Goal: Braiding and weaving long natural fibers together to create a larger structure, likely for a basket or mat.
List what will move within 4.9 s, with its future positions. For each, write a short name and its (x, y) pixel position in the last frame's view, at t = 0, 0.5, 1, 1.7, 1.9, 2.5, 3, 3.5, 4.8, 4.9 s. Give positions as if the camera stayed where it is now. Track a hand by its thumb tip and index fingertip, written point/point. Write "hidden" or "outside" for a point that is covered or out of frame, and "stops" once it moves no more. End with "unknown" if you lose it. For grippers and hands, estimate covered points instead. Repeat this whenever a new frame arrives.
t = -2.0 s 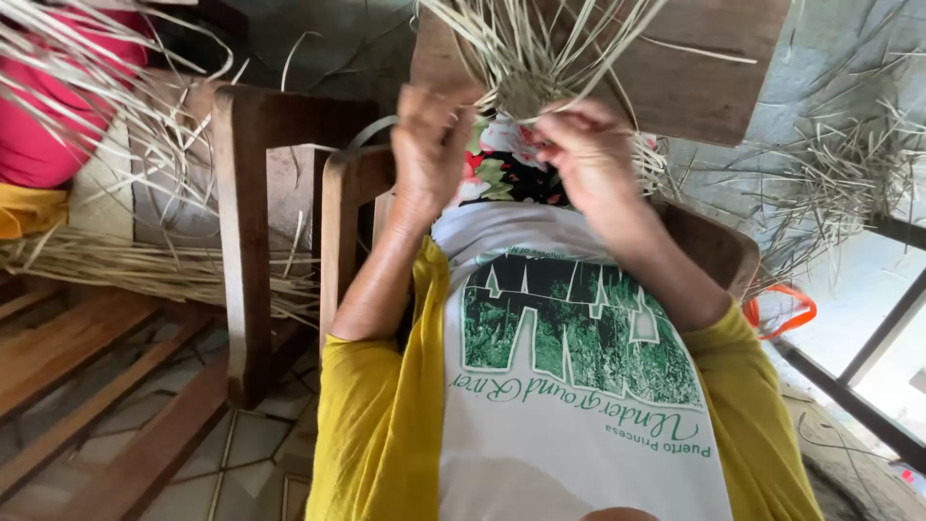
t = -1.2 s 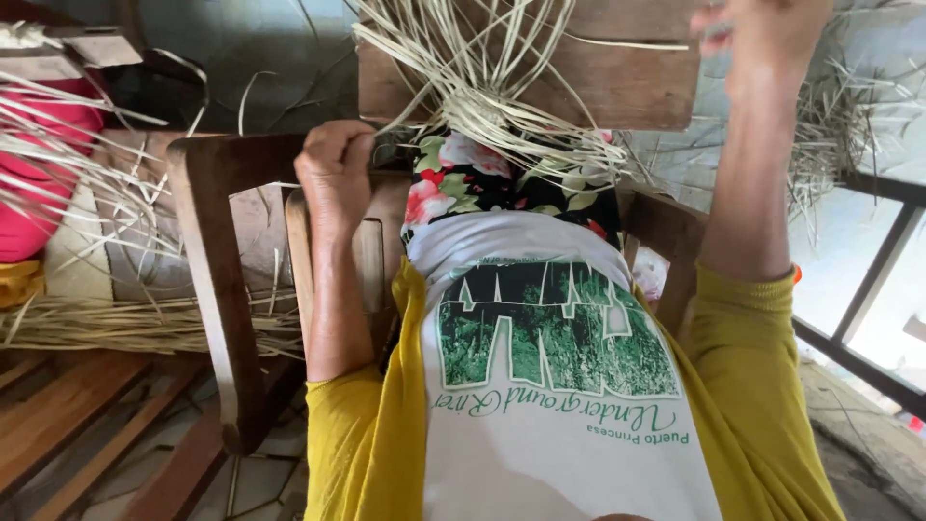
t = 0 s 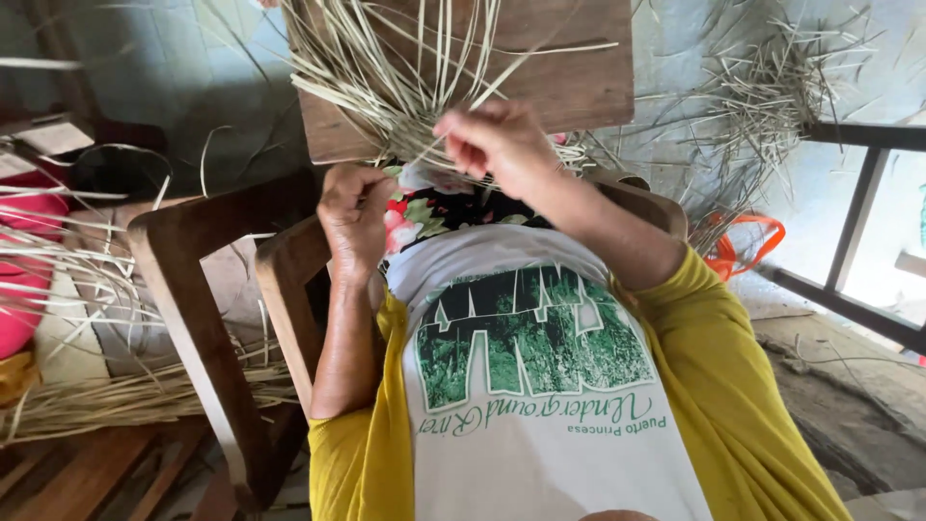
partly woven fiber piece: (417, 133) (417, 133) (402, 140) (404, 145) (399, 145) (409, 147) (408, 149) (409, 154) (414, 147) (407, 147)
long pale fiber strand: (425, 151) (404, 90) (397, 140) hidden hidden hidden hidden hidden hidden hidden
left hand: (392, 179)/(386, 181) (343, 178)/(343, 178) (369, 141)/(368, 148) (382, 147)/(383, 159) (380, 151)/(384, 157) (392, 152)/(394, 160) (387, 153)/(397, 166) (391, 152)/(394, 170) (399, 155)/(401, 168) (409, 152)/(405, 165)

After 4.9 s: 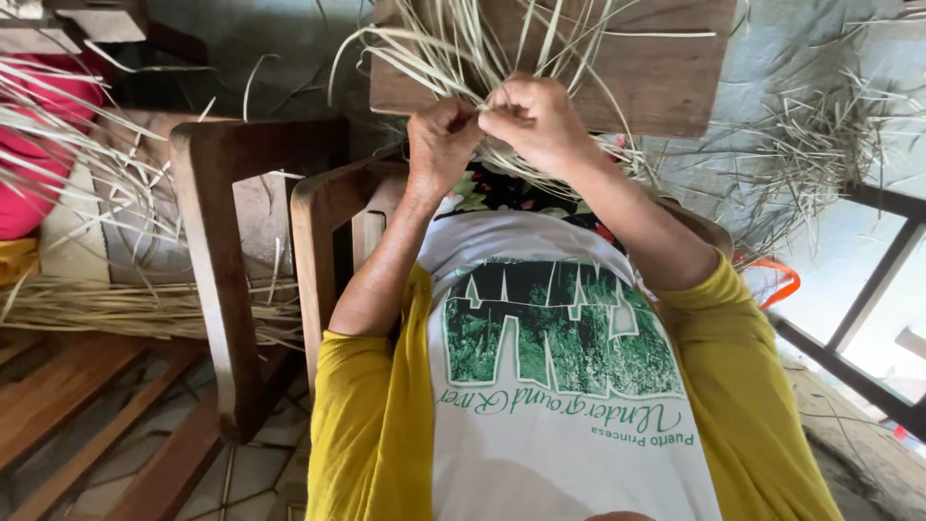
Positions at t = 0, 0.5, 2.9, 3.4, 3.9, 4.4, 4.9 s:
partly woven fiber piece: (486, 113) (495, 125) stops
left hand: (485, 119)/(477, 132) (473, 110)/(458, 103) (460, 111)/(447, 129) (457, 111)/(444, 128) (465, 117)/(451, 130) (527, 120)/(528, 130) (429, 120)/(416, 128)
right hand: (480, 129)/(489, 125) (720, 71)/(811, 53) unknown

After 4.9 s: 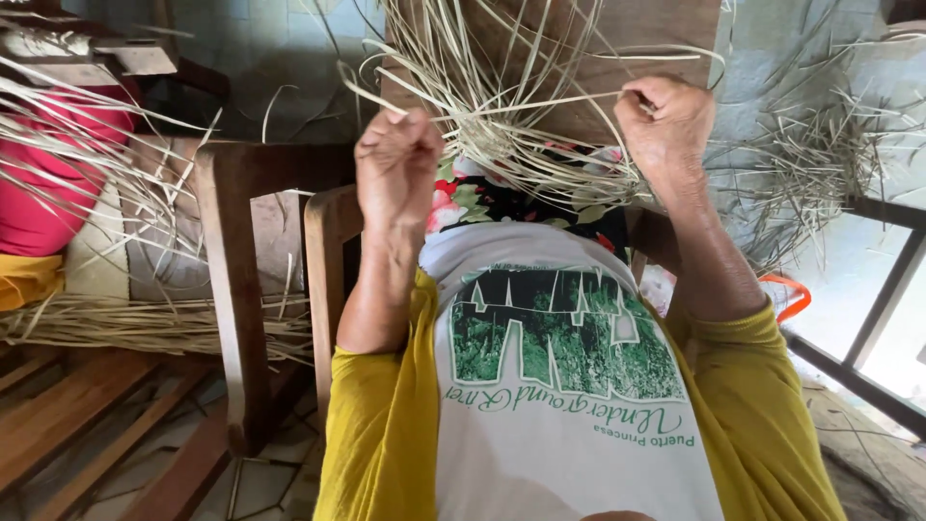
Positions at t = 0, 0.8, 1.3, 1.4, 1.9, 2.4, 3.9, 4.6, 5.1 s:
long pale fiber strand: (528, 104) (533, 121) (503, 121) (500, 118) (482, 80) (424, 165) (560, 101) (531, 158) (570, 125)
left hand: (420, 120)/(408, 126) (526, 120)/(523, 122) (426, 131)/(410, 132) (401, 134)/(376, 150) (304, 114)/(313, 103) (534, 151)/(543, 142) (428, 136)/(441, 139) (471, 130)/(484, 136) (454, 135)/(465, 146)
right hand: (631, 92)/(619, 87) (540, 131)/(534, 134) (598, 107)/(581, 107) (608, 101)/(592, 102) (646, 105)/(633, 105) (558, 147)/(553, 151) (848, 74)/(826, 69) (579, 184)/(571, 186) (691, 111)/(678, 92)

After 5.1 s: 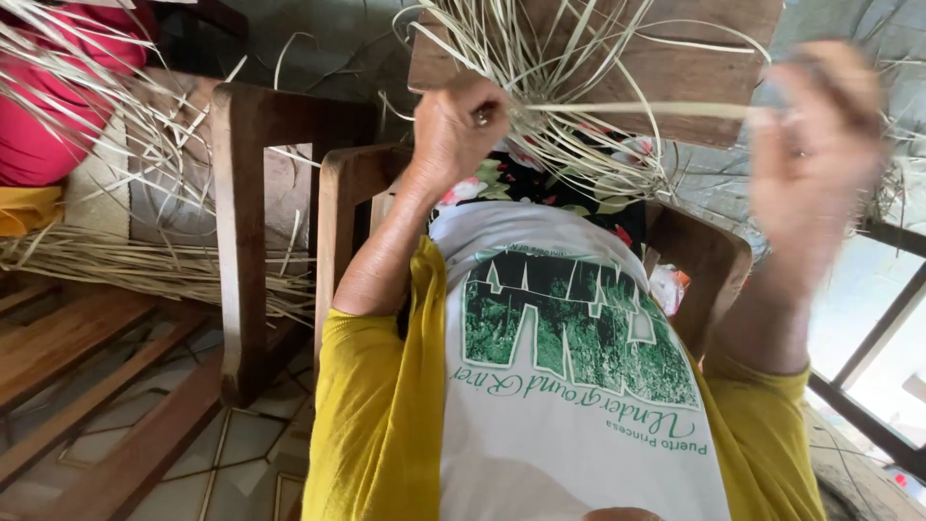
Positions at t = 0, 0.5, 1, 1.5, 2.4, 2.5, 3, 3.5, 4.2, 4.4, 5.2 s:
long pale fiber strand: (622, 107) (566, 146) (546, 100) (568, 142) (562, 157) (561, 158) (559, 157) (548, 152) (578, 181) (664, 127) (663, 124)
left hand: (494, 104)/(504, 117) (530, 122)/(544, 136) (421, 63)/(423, 35) (569, 143)/(563, 155) (574, 171)/(576, 163) (574, 171)/(577, 163) (569, 170)/(571, 161) (507, 116)/(508, 117) (584, 197)/(578, 200) (570, 182)/(568, 184) (590, 165)/(589, 164)
right hand: (759, 107)/(748, 84) (581, 161)/(576, 170) (648, 171)/(645, 179) (582, 164)/(580, 152) (568, 175)/(571, 185) (566, 175)/(569, 184) (565, 175)/(566, 189) (589, 195)/(582, 201) (587, 154)/(573, 135) (814, 57)/(812, 46) (598, 158)/(595, 144)

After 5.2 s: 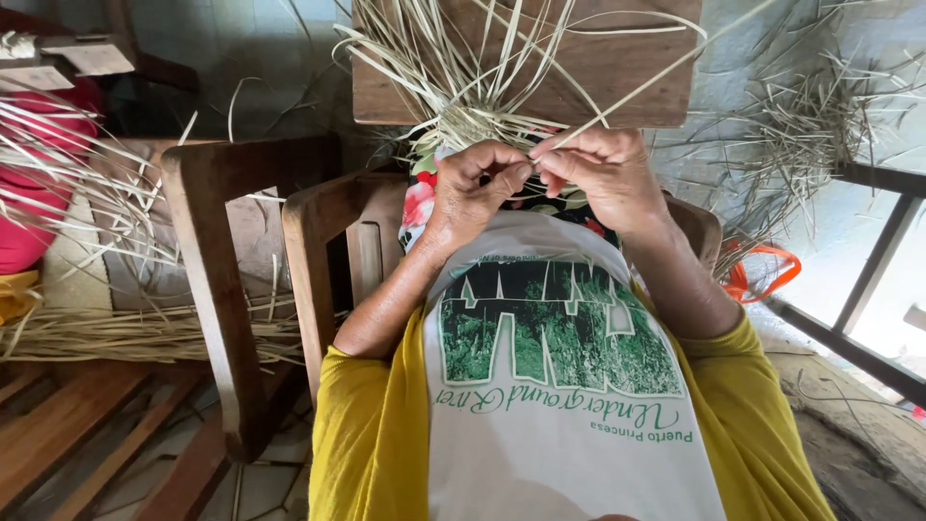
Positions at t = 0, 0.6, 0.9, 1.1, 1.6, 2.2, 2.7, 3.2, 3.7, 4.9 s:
long pale fiber strand: (596, 119) (579, 118) (600, 109) (600, 106) (586, 82) (583, 67) (592, 81) (578, 60) (555, 75) (510, 79)
left hand: (535, 170)/(534, 169) (520, 149)/(530, 166) (536, 166)/(535, 171) (538, 169)/(536, 174) (527, 186)/(524, 193) (520, 153)/(517, 148) (527, 148)/(529, 155) (522, 188)/(518, 208) (532, 137)/(532, 130) (503, 115)/(495, 109)
right hand: (542, 162)/(537, 147) (546, 146)/(544, 139) (540, 151)/(540, 144) (541, 151)/(538, 148) (550, 115)/(552, 119) (540, 114)/(541, 107) (533, 129)/(535, 120) (559, 91)/(561, 103) (534, 104)/(536, 99) (520, 94)/(512, 99)

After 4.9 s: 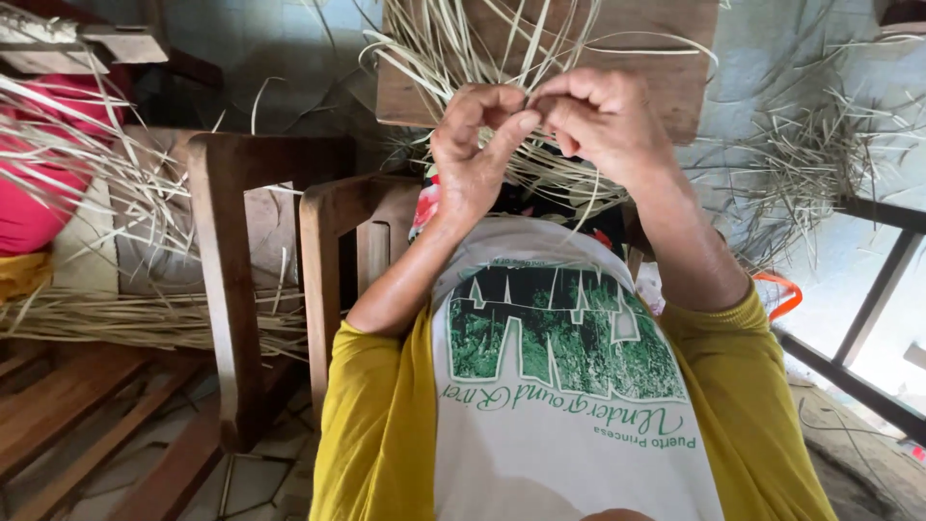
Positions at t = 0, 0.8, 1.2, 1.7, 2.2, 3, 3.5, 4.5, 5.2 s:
long pale fiber strand: (535, 87) (485, 102) (545, 134) (521, 155) (596, 170) (528, 135) (546, 101) (547, 154) (517, 158)
left hand: (527, 119)/(520, 113) (304, 90)/(326, 103) (545, 156)/(545, 135) (449, 103)/(454, 103) (290, 65)/(291, 59) (520, 141)/(507, 157) (292, 121)/(318, 120) (504, 138)/(501, 121) (437, 92)/(438, 91)
right hand: (543, 102)/(534, 107) (604, 126)/(598, 130) (559, 153)/(554, 163) (591, 182)/(582, 187) (680, 200)/(672, 185) (548, 142)/(538, 142) (588, 154)/(582, 152) (567, 166)/(562, 176) (590, 191)/(579, 196)

